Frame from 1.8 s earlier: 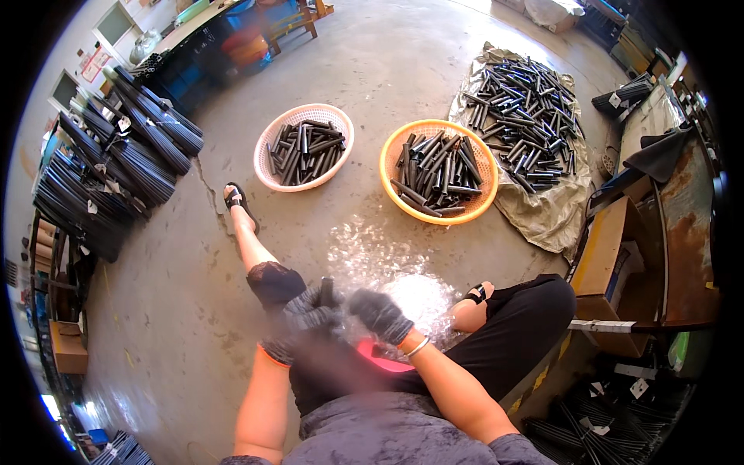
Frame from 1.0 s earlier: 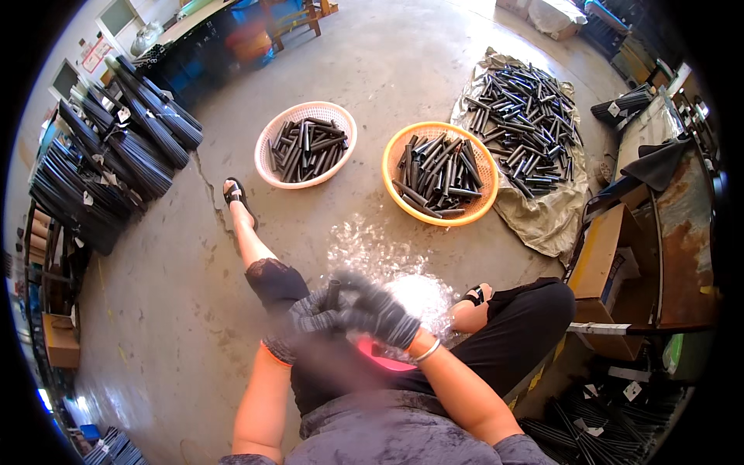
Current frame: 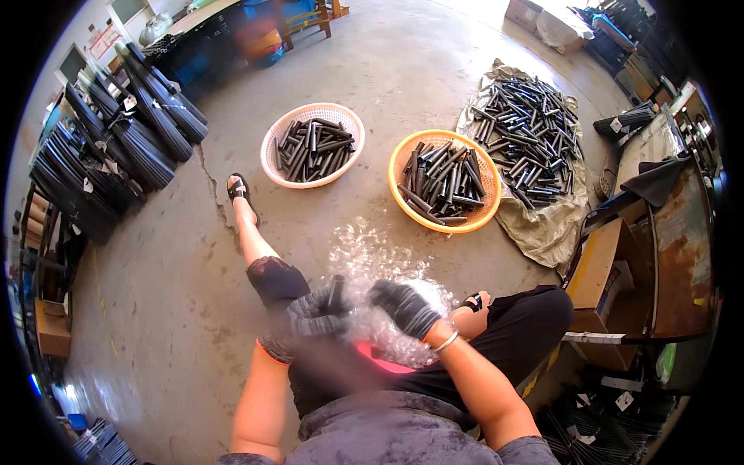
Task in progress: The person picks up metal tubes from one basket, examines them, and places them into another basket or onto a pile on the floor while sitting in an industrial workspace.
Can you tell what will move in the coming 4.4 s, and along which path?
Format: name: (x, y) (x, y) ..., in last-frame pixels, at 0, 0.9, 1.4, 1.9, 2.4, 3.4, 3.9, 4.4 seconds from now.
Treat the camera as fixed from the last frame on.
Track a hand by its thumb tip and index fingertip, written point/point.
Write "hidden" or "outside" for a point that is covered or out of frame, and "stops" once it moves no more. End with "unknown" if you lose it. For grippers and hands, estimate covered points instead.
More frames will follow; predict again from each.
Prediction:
black metal tube: (335, 299) (329, 292) (318, 294) (334, 290) (333, 286) (338, 296) (362, 293) (387, 317)
left hand: (336, 319)/(341, 305) (333, 319)/(339, 302) (329, 317)/(336, 301) (339, 315)/(346, 300) (338, 318)/(347, 302) (341, 324)/(349, 310) (355, 328)/(362, 308) (372, 333)/(375, 305)
right hand: (376, 301)/(373, 291) (395, 296)/(395, 288) (411, 295)/(411, 285) (386, 301)/(378, 289) (373, 312)/(361, 300) (427, 291)/(423, 277) (421, 294)/(418, 272) (391, 319)/(391, 312)

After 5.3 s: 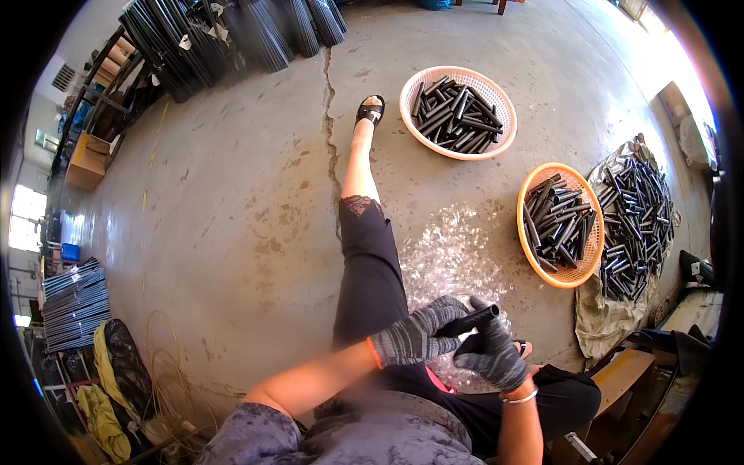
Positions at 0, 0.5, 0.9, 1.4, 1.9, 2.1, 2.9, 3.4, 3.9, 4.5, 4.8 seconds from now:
black metal tube: (467, 322) (465, 318) (452, 315) (465, 316) (476, 346) (480, 333) (468, 302) (479, 304) (501, 318) stops
left hand: (453, 338)/(466, 316) (459, 349)/(475, 328) (449, 343)/(463, 328) (458, 350)/(474, 331) (462, 377)/(477, 362) (469, 366)/(486, 348) (463, 333)/(474, 314) (469, 336)/(481, 317) (424, 259)/(428, 240) (372, 210)/(365, 206) (390, 267)/(386, 265)
right hand: (464, 354)/(480, 305) (488, 346)/(498, 314) (489, 340)/(499, 314) (489, 351)/(500, 322) (479, 364)/(493, 330) (476, 369)/(478, 341) (492, 337)/(497, 324) (475, 340)/(470, 324) (512, 303)/(501, 303) (507, 302)/(499, 305) (503, 304)/(495, 309)

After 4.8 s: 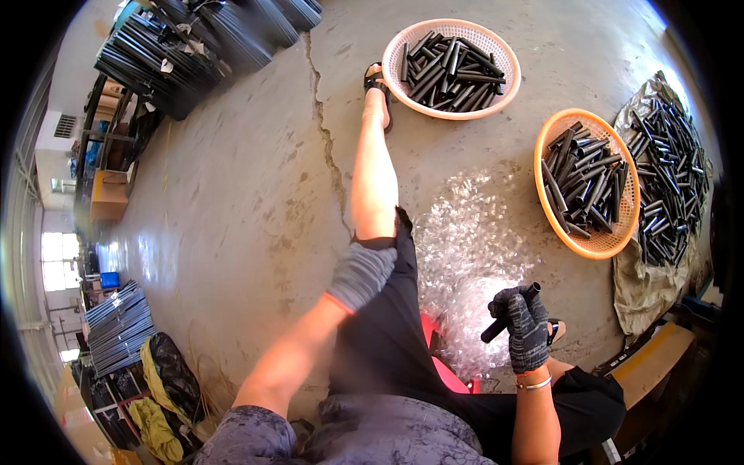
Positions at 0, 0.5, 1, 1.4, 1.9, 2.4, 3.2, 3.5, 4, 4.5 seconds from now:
black metal tube: (510, 313) (505, 313) (501, 316) (500, 316) (500, 316) (498, 318) (513, 312) (506, 311) (519, 313) (421, 264)
left hand: (387, 258)/(384, 255) (396, 268)/(398, 266) (406, 264)/(403, 267) (410, 264)/(406, 263) (410, 266)/(404, 263) (405, 258)/(402, 257) (352, 191)/(351, 192) (337, 198)/(333, 199) (510, 326)/(521, 290) (436, 304)/(443, 283)
right hand: (514, 297)/(506, 301) (508, 296)/(503, 298) (502, 299)/(498, 303) (500, 300)/(497, 304) (501, 300)/(496, 302) (499, 301)/(493, 307) (512, 299)/(505, 301) (505, 299)/(500, 300) (521, 309)/(519, 286) (521, 308)/(523, 293)

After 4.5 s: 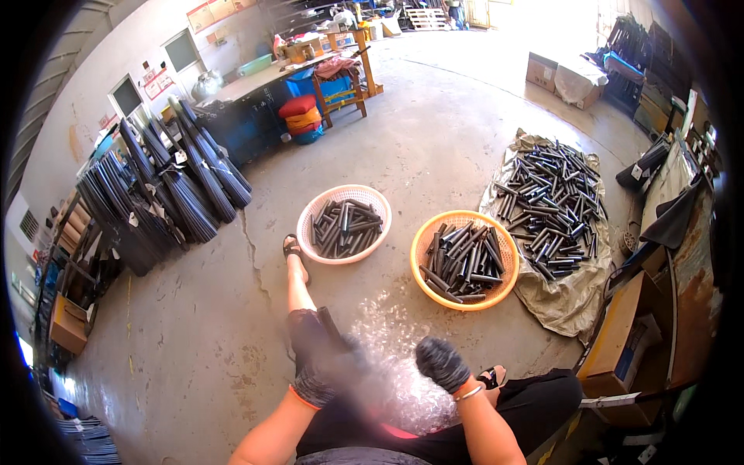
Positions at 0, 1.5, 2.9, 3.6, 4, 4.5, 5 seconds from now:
black metal tube: (332, 332) (365, 339) (338, 328) (360, 328) (334, 334) (350, 347) (365, 352)
left hand: (350, 355)/(350, 343) (370, 357)/(381, 351) (352, 361)/(357, 350) (364, 357)/(373, 348) (357, 349)/(365, 342) (369, 355)/(371, 344) (380, 358)/(382, 348)
right hand: (427, 355)/(425, 346) (394, 378)/(391, 352) (425, 342)/(422, 337) (396, 368)/(393, 341) (406, 359)/(404, 359) (377, 383)/(376, 350) (390, 378)/(401, 331)

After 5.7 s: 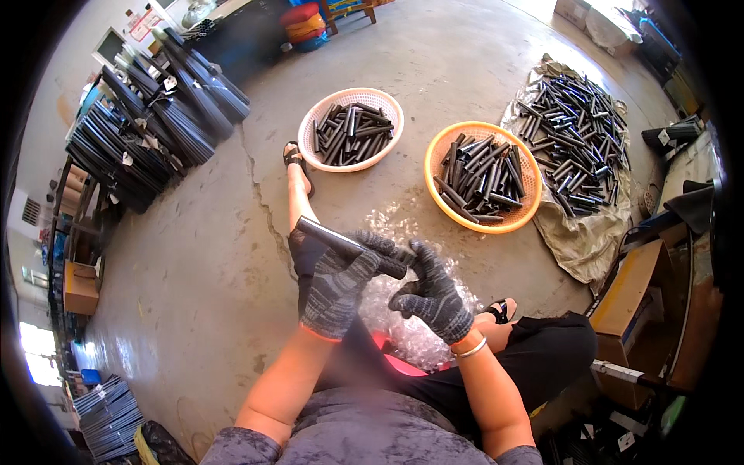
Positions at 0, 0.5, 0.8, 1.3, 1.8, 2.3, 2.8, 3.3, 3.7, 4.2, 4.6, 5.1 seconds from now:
black metal tube: (351, 248) (362, 262) (367, 285) (349, 122) hidden hidden hidden hidden hidden hidden hidden hidden
left hand: (376, 253)/(382, 244) (368, 267)/(373, 261) (374, 285)/(378, 285) (344, 182)/(356, 176) (390, 276)/(391, 274) (381, 291)/(379, 285) (381, 283)/(377, 274) (386, 292)/(384, 281) (392, 295)/(390, 283) (394, 297)/(393, 284) stops
right hand: (402, 301)/(413, 249) (411, 318)/(416, 305) (421, 302)/(424, 301) (410, 288)/(417, 269) (437, 262)/(437, 248) (435, 263)/(438, 251) (422, 275)/(425, 266) (418, 283)/(421, 273) (424, 281)/(424, 277) (496, 214)/(496, 216) (510, 190)/(512, 187) (510, 184)/(513, 181)

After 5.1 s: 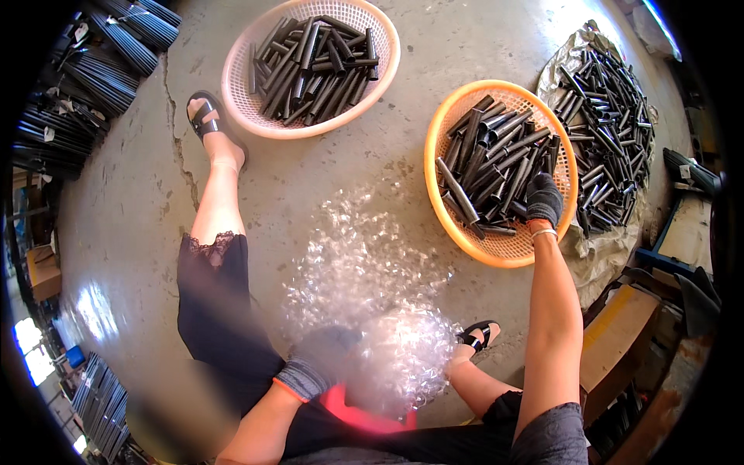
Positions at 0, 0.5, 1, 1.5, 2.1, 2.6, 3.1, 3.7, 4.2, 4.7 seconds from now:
black metal tube: (550, 165) (459, 327) (407, 418) (413, 419) (410, 421) (411, 454) (332, 447) (394, 434) (357, 455) (353, 458)
left hand: (359, 361)/(356, 337) (375, 361)/(376, 332) (404, 419)/(415, 410) (412, 424)/(423, 409) (417, 417)/(427, 408) (421, 459)/(440, 439) (351, 444)/(356, 425) (414, 440)/(423, 411) (390, 447)/(398, 424) (378, 451)/(390, 433)
right hand: (533, 185)/(536, 182) (489, 343)/(493, 336) (426, 425)/(424, 418) (437, 423)/(435, 415) (442, 418)/(443, 413) (461, 411)/(462, 408) (497, 345)/(506, 326) (430, 417)/(427, 408) (449, 380)/(448, 353) (454, 364)/(459, 342)

